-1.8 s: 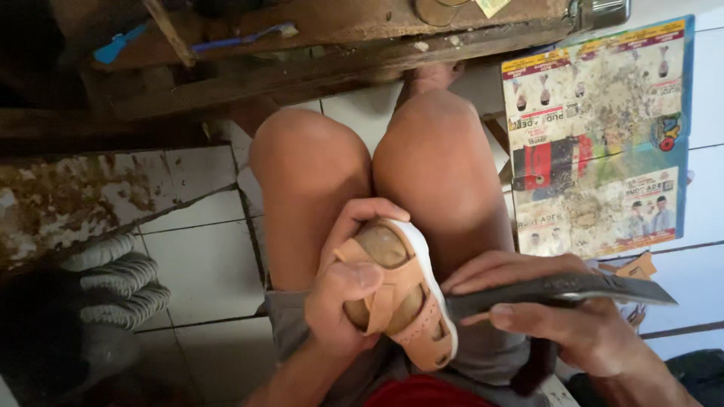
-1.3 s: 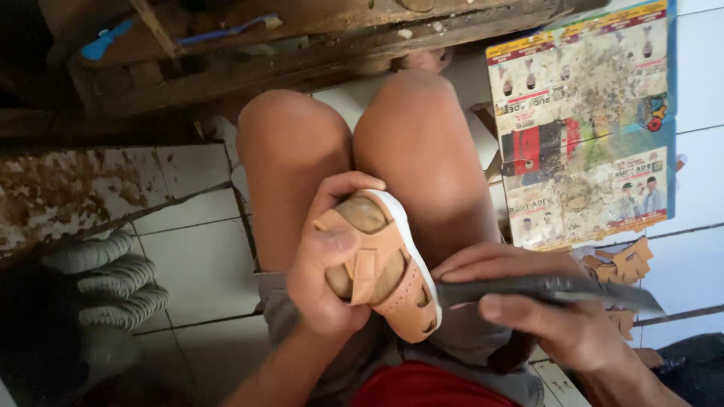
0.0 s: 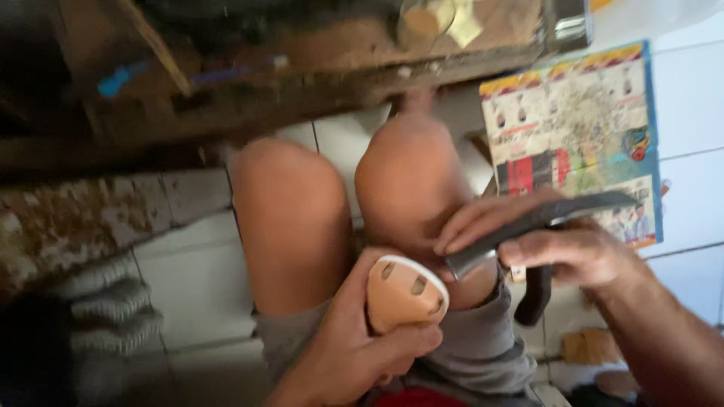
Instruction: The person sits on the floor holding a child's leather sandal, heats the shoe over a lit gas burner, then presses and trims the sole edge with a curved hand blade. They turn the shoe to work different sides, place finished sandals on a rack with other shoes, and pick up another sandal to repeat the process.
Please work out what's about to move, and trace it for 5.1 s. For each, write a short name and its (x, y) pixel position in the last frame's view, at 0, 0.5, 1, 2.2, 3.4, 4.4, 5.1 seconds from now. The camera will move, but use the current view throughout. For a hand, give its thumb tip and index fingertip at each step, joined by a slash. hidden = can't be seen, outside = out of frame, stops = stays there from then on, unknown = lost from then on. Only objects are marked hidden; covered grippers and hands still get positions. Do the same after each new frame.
black cobbler's hammer: (541, 228) (559, 243) (557, 244) (563, 338) (560, 311) (571, 346) (570, 284)
left hand: (436, 332)/(421, 279) (435, 333)/(420, 282) (428, 312)/(418, 267) (408, 270)/(415, 251) (404, 283)/(402, 253) (409, 281)/(416, 260) (436, 322)/(422, 279)
right hand: (517, 257)/(464, 249) (491, 286)/(452, 270) (506, 278)/(464, 256) (503, 343)/(486, 308) (482, 315)/(461, 285) (503, 343)/(479, 307) (503, 301)/(473, 277)

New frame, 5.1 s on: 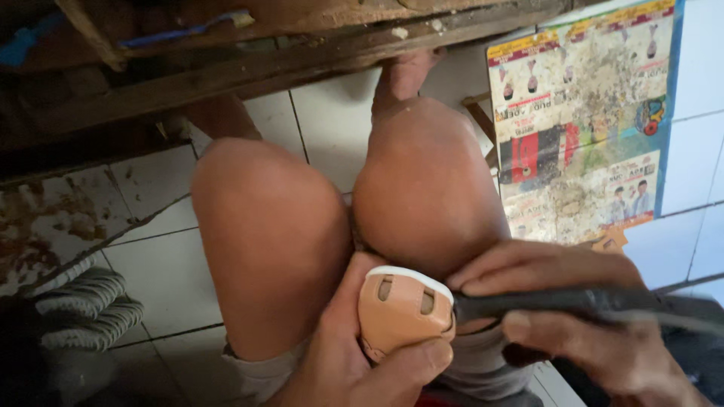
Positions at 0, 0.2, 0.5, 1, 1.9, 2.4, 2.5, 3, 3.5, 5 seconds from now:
tan sandal with white sole: (407, 314) (415, 322) (421, 327) (448, 343) (311, 301) outside hidden hidden hidden (363, 325)
black cobbler's hammer: (594, 308) (599, 288) (598, 260) (607, 247) (634, 406) outside outside hidden hidden (540, 311)
left hand: (438, 350)/(421, 293) (447, 361)/(430, 295) (452, 362)/(431, 296) (464, 365)/(440, 305) (306, 344)/(166, 160) unknown
right hand: (515, 323)/(478, 288) (528, 326)/(481, 294) (531, 316)/(477, 288) (529, 317)/(477, 295) (582, 353)/(501, 281) outside/(543, 340) outside/(543, 345) outside outside (478, 330)/(443, 299)

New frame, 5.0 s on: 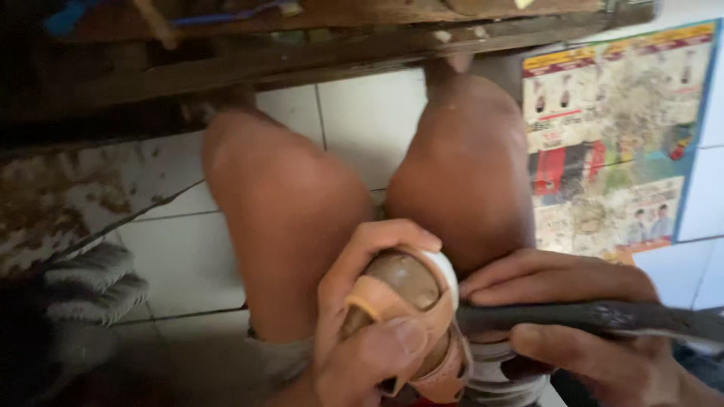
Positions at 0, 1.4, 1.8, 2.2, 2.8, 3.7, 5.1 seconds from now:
tan sandal with white sole: (405, 319) (416, 310) (480, 366) (534, 349) (527, 400) (650, 272) (552, 328)
black cobbler's hammer: (594, 319) (621, 321) (587, 193) (574, 182) stops
left hand: (401, 331)/(425, 248) (451, 361)/(450, 270) outside/(461, 267) outside/(541, 252) outside/(586, 352) (677, 314)/(718, 197) outside/(583, 313)
right hand: (513, 334)/(477, 301) (523, 345)/(486, 306) (560, 184)/(568, 163) (555, 248)/(586, 189) outside/(525, 275) (662, 343)/outside (524, 325)/(597, 320)

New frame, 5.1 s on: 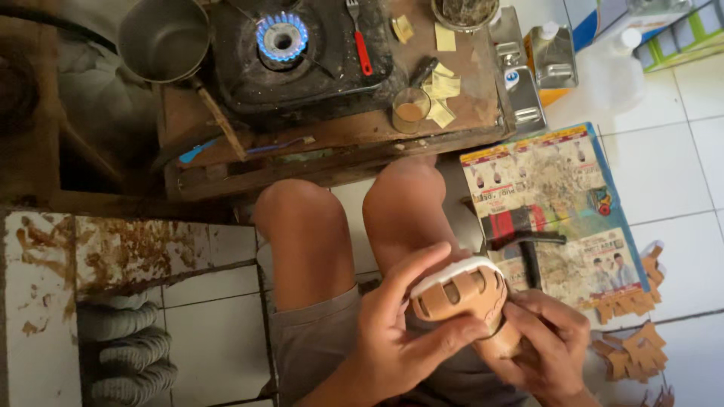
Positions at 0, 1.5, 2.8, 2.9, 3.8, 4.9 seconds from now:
tan sandal with white sole: (466, 300) (546, 204) (512, 209) (546, 227) (592, 286) (283, 268)
left hand: (479, 333)/(441, 251) (417, 275)/(421, 252) (581, 293)/(503, 167) (623, 291)/(541, 178) (643, 298)/(655, 252) (252, 320)/(178, 224)
right hand: (477, 332)/(510, 305) (555, 219)/(585, 208) (534, 295)/(578, 252) (561, 335)/(634, 290) outside/(696, 328) (342, 264)/(304, 226)

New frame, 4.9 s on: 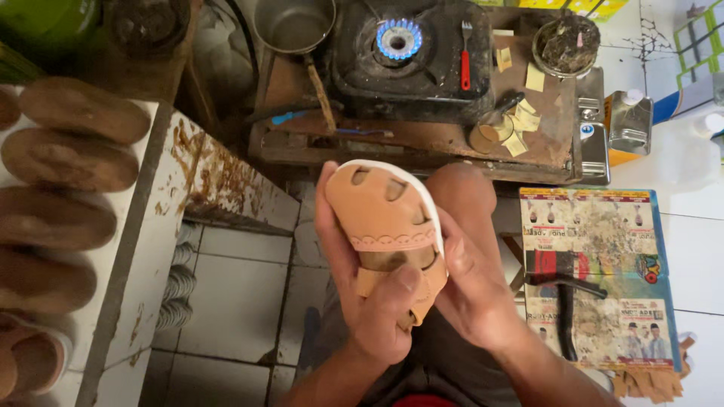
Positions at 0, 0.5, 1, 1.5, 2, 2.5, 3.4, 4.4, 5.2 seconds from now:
tan sandal with white sole: (387, 240) (308, 229) outside outside outside outside hidden hidden hidden
soleless tan sandal on wooden last: hidden hidden hidden outside outside outside (371, 264) hidden (499, 137)
white rubber sole: hidden hidden hidden hidden hidden hidden hidden (313, 247) (302, 88)
left hand: (406, 262)/(334, 171) (296, 274)/(218, 211) outside outside outside outside (288, 271)/(290, 259) (323, 260)/(320, 253) (301, 105)/(314, 83)
right hand: (463, 246)/(413, 209) (348, 240)/(318, 223) (123, 381)/(81, 354) (262, 310)/(236, 301) unknown

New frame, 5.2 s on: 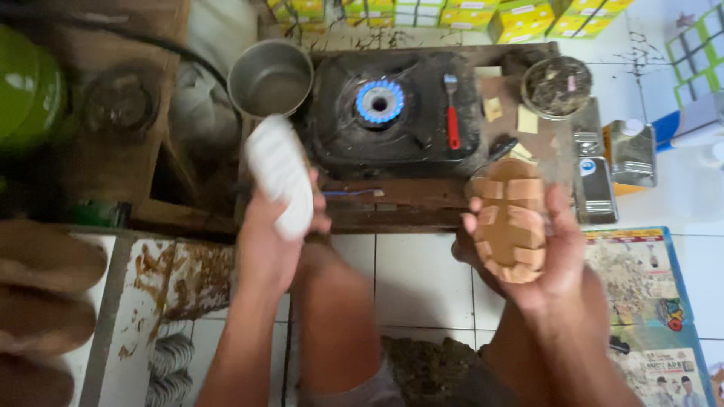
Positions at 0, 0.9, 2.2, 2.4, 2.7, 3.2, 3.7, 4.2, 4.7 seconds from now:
soleless tan sandal on wooden last: (509, 220) (497, 222) (464, 126) (404, 87) (365, 55) (374, 71) (399, 89) (509, 219) (486, 372)
white rubber sole: (281, 175) (365, 77) (360, 96) (328, 96) (368, 238) (390, 235) (390, 223) (389, 216) (419, 351)
left hand: (281, 198)/(295, 164) (377, 101)/(339, 51) (361, 113)/(325, 53) (331, 66)/(320, 48) (345, 209)/(365, 186) (360, 205)/(388, 189) (357, 194)/(392, 181) (340, 188)/(375, 158) (381, 332)/(407, 282)
right hand: (559, 185)/(505, 175) (541, 187)/(489, 183) (474, 88)/(456, 89) (409, 60)/(408, 62) (354, 51)/(367, 41) (355, 60)/(376, 50) (374, 69)/(398, 73) (559, 176)/(485, 173) (472, 400)/(507, 322)

